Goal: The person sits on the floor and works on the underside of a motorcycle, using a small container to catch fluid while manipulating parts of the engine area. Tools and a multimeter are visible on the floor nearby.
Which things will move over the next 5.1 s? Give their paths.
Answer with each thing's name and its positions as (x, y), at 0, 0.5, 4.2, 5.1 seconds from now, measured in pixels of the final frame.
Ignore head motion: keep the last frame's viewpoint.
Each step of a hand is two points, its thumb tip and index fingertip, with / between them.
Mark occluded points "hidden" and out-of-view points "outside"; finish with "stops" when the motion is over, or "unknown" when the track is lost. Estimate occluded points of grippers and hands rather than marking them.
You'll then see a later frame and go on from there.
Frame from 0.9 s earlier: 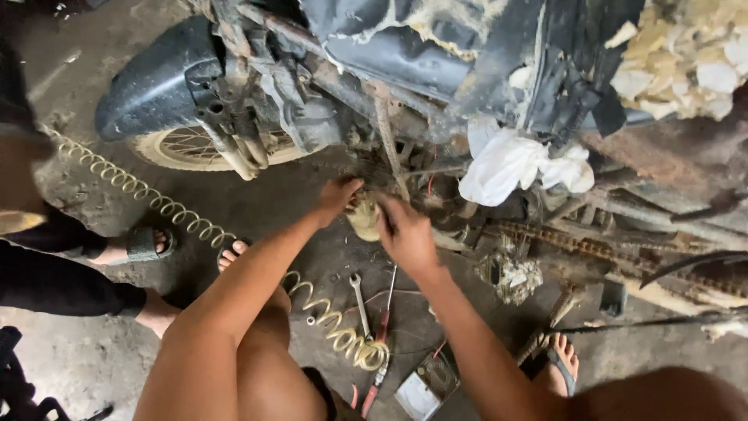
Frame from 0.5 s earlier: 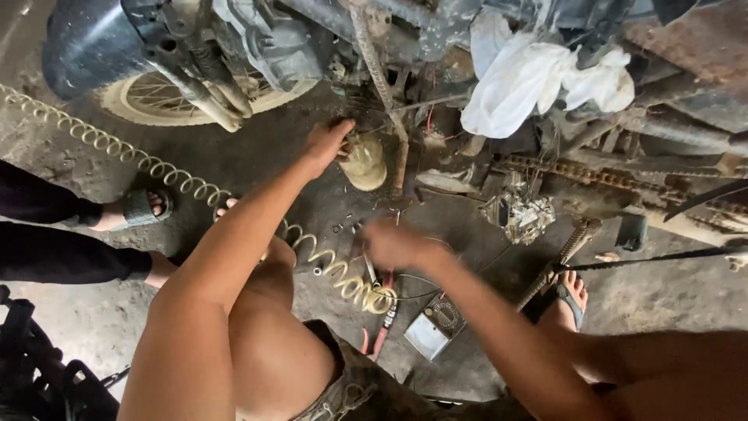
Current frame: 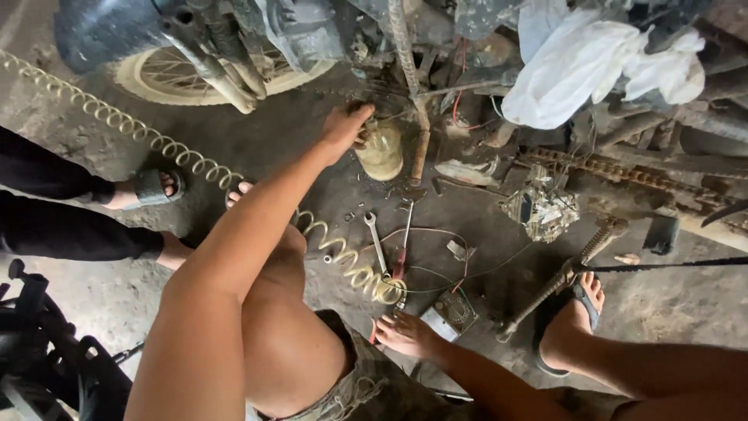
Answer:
red air blow gun: (378, 330) (380, 338) (399, 298) (399, 311)
yellowish coiled air hose: (330, 246) (335, 254) (317, 236) (325, 259)
right hand: (385, 332)/(378, 327) (374, 328)/(373, 310) (496, 299)/(531, 280) (394, 326)/(396, 333)

